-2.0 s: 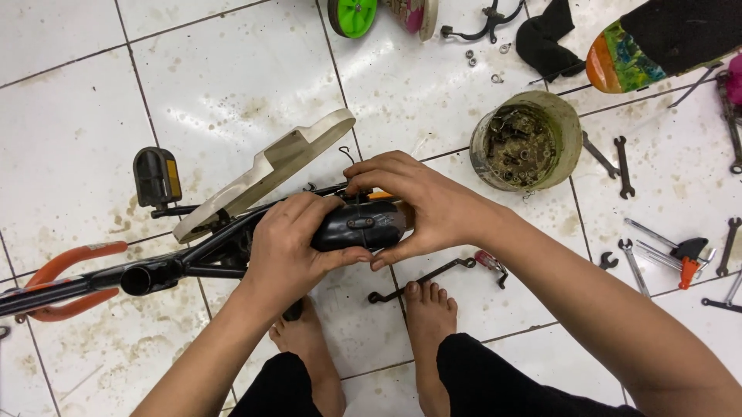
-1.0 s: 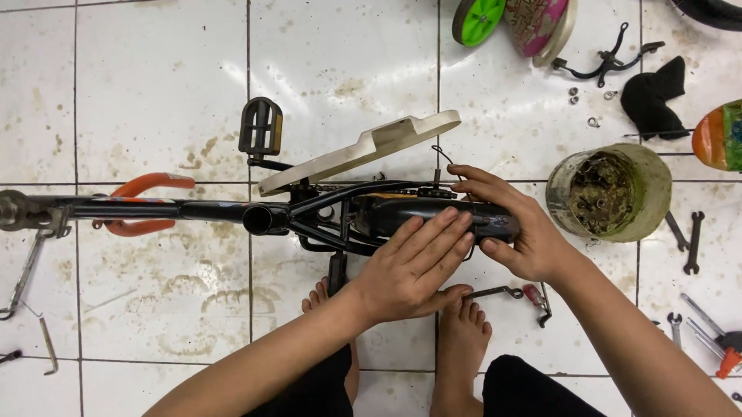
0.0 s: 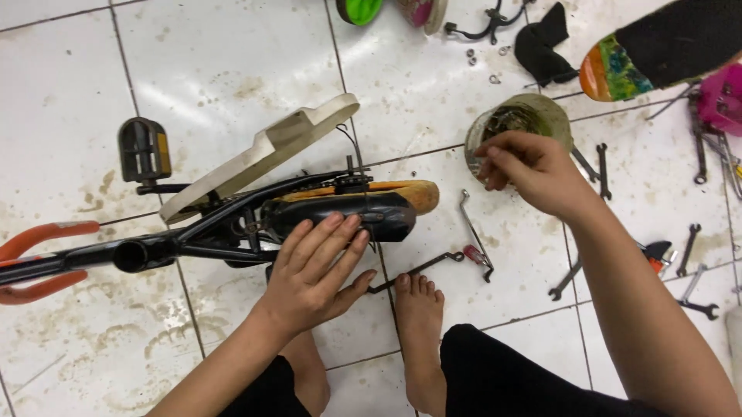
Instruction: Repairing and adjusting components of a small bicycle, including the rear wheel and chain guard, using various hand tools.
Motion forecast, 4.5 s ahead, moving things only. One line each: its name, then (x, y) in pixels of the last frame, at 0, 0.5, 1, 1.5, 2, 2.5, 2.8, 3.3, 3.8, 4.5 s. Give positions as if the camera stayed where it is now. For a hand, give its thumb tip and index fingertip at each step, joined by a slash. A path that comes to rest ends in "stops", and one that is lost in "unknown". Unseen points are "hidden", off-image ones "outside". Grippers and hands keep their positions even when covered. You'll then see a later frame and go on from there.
small black bicycle: (185, 241) (195, 241) (198, 236) (200, 234) (203, 232) (227, 226) (227, 226) (232, 223) (229, 223) (224, 222)
stubby red-handled screwdriver: (477, 256) (470, 248) (498, 191) (262, 226) (257, 223) (247, 234) (244, 231) (255, 239) (239, 226) (226, 234)
left hand: (374, 266)/(372, 235) (361, 270)/(362, 239) (221, 299)/(221, 304) (153, 248)/(240, 210) (148, 249)/(240, 219) (260, 228)/(269, 214) (259, 228)/(268, 218) (264, 226)/(272, 215) (258, 225)/(269, 214) (254, 224)/(264, 213)
right hand: (495, 153)/(479, 154) (473, 256)/(476, 246) (505, 212)/(521, 186) (281, 239)/(266, 210) (280, 239)/(261, 208) (254, 253)/(263, 227) (245, 232)/(272, 229) (272, 255)/(263, 222) (243, 241)/(242, 217) (248, 253)/(224, 220)

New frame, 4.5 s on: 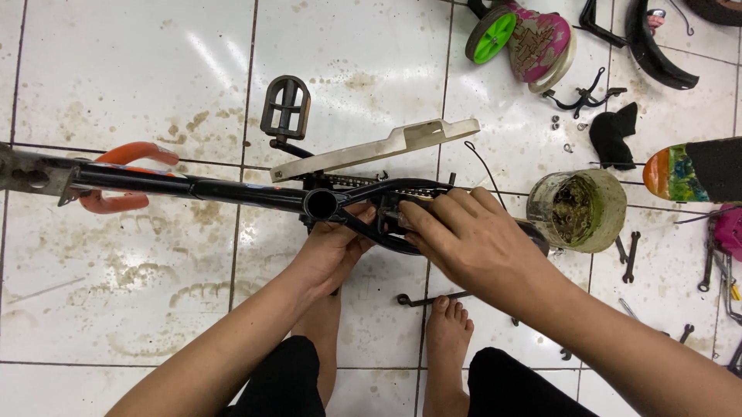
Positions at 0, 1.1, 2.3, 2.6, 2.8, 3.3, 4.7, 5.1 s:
stubby red-handled screwdriver: (401, 217) (409, 231) (402, 220) (404, 223) (403, 226) (398, 221) (392, 227) (396, 230)
right hand: (411, 239)/(407, 204) (403, 239)/(436, 235) (397, 225)/(430, 229) (416, 226)/(413, 206) (413, 228)/(421, 215) (402, 215)/(434, 228) (407, 231)/(417, 221) (392, 225)/(428, 234)

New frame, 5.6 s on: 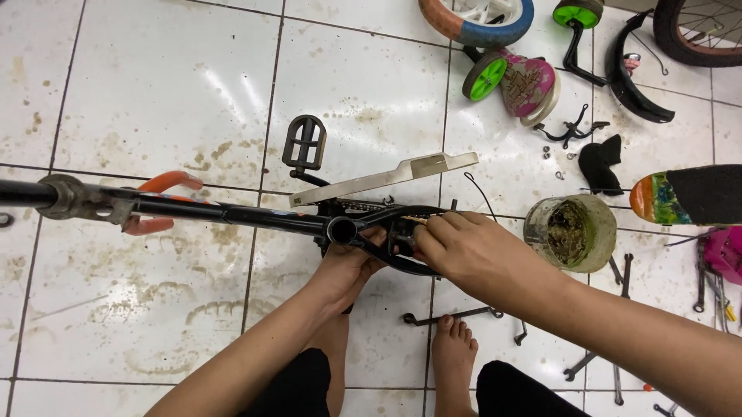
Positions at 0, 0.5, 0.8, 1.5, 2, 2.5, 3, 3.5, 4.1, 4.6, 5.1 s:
right hand: (426, 242)/(429, 237) (430, 240)/(426, 229) (421, 242)/(426, 236) (409, 226)/(431, 224) (420, 243)/(426, 233) (401, 232)/(428, 247) (417, 243)/(428, 233) (401, 239)/(420, 240) (419, 240)/(424, 230) (400, 241)/(420, 245) (422, 243)/(422, 233)

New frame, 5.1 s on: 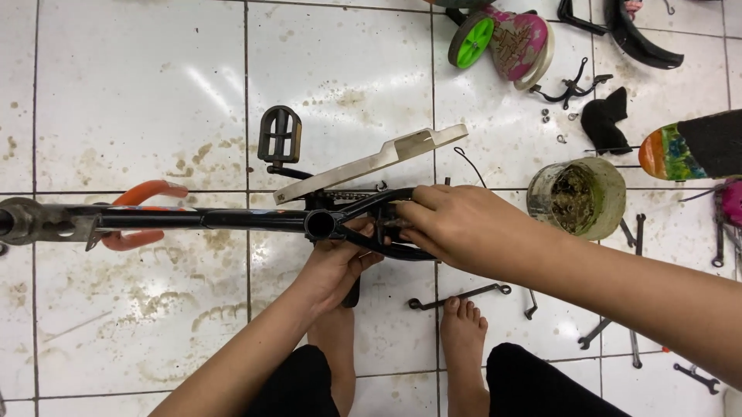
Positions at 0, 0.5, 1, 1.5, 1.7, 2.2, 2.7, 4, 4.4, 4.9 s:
small black bicycle: (335, 224) (333, 223) (333, 232) (338, 226) (333, 231) (313, 228) (319, 232) (326, 231) (327, 231) (317, 227)
stubby red-handled screwdriver: (398, 222) (469, 220) (525, 219) (572, 217) (523, 278) (585, 234) (430, 235) hidden hidden hidden
left hand: (371, 227)/(377, 220) (366, 228)/(374, 221) (363, 237)/(372, 228) (370, 279)/(377, 234) (369, 275)/(373, 229) (349, 234)/(362, 224) (358, 236)/(369, 229) (363, 234)/(372, 233) (363, 234)/(369, 230) (356, 232)/(363, 228)
right hand: (412, 227)/(411, 216) (410, 233)/(404, 226) (391, 228)/(413, 234) (576, 218)/(570, 210) (514, 279)/(516, 280) (587, 231)/(583, 222) (443, 250)/(434, 219) (423, 237)/(422, 231) (391, 240)/(410, 234) (390, 214)/(410, 224)

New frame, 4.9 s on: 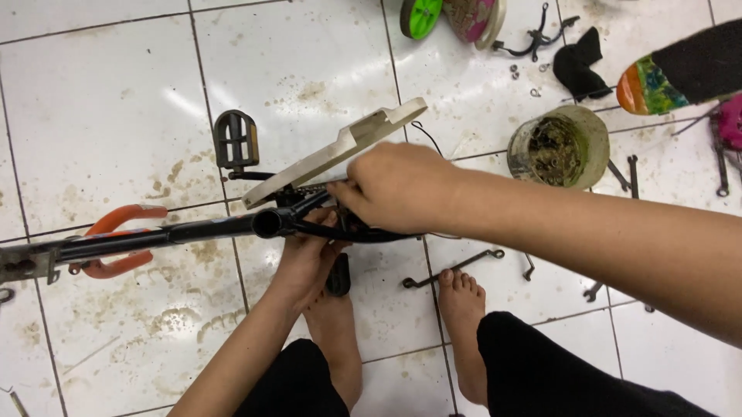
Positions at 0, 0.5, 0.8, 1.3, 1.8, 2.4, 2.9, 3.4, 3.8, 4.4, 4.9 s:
small black bicycle: (292, 218) (304, 207) (291, 209) (298, 210) (309, 198) (324, 162) (329, 159) (336, 155) (338, 157) (338, 163) (321, 179)
black fender with wire stay: (450, 188) (450, 188) (451, 193) (465, 186) (462, 168) (445, 166) (447, 163) (452, 159) (453, 164) (453, 170) (460, 161)
stubby red-handled screwdriver: hidden (539, 167) (464, 246) (439, 238) stops
left hand: (330, 216)/(339, 210) (378, 292)/(373, 288) (424, 228)/(409, 170) (444, 214)/(415, 175) (447, 218)/(418, 177) (454, 240)/(420, 182) (453, 235)/(415, 180) (457, 229)/(420, 180) (459, 231)/(419, 187) (453, 239)/(418, 187) (455, 240)/(425, 168)
right hand: (339, 194)/(368, 200) (546, 163)/(526, 188) (466, 249)/(466, 246) (495, 197)/(492, 197) (464, 142)/(439, 128) (437, 153)/(401, 148) (433, 157)/(406, 152) (428, 160)/(411, 154) (447, 169)/(413, 167) (476, 191)/(421, 156) (475, 213)/(417, 160)

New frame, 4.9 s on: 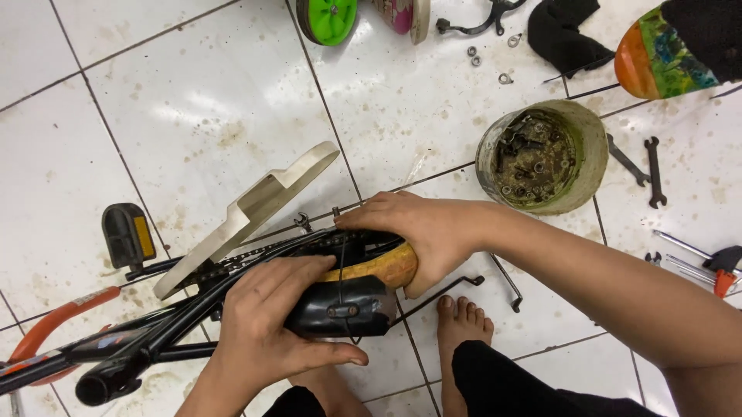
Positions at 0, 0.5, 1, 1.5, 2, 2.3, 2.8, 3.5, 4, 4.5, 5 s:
small black bicycle: (185, 319) (166, 344) (178, 333) (177, 313) (187, 307) (193, 309) (188, 304) (180, 312) (183, 294) (175, 334) (189, 312)
black fender with wire stay: (330, 308) (316, 314) (339, 286) (320, 263) (336, 257) (343, 267) (332, 263) (331, 272) (338, 268) (335, 288) (345, 267)
left hand: (368, 364)/(330, 266) (333, 363)/(301, 277) (356, 317)/(333, 268) (182, 394)/(18, 377) (195, 290)/(170, 290) (195, 290)/(179, 295) (185, 288)/(170, 291) (178, 292)/(166, 299) (60, 329)/(30, 352) outside/(9, 362) outside
right hand: (417, 293)/(344, 227) (406, 277)/(339, 217) (388, 299)/(341, 229) (378, 286)/(340, 218) (401, 311)/(355, 213) (387, 317)/(350, 212) (378, 301)/(345, 209) (383, 321)/(339, 214) (393, 295)/(341, 213) (422, 317)/(347, 220) (434, 224)/(341, 219)

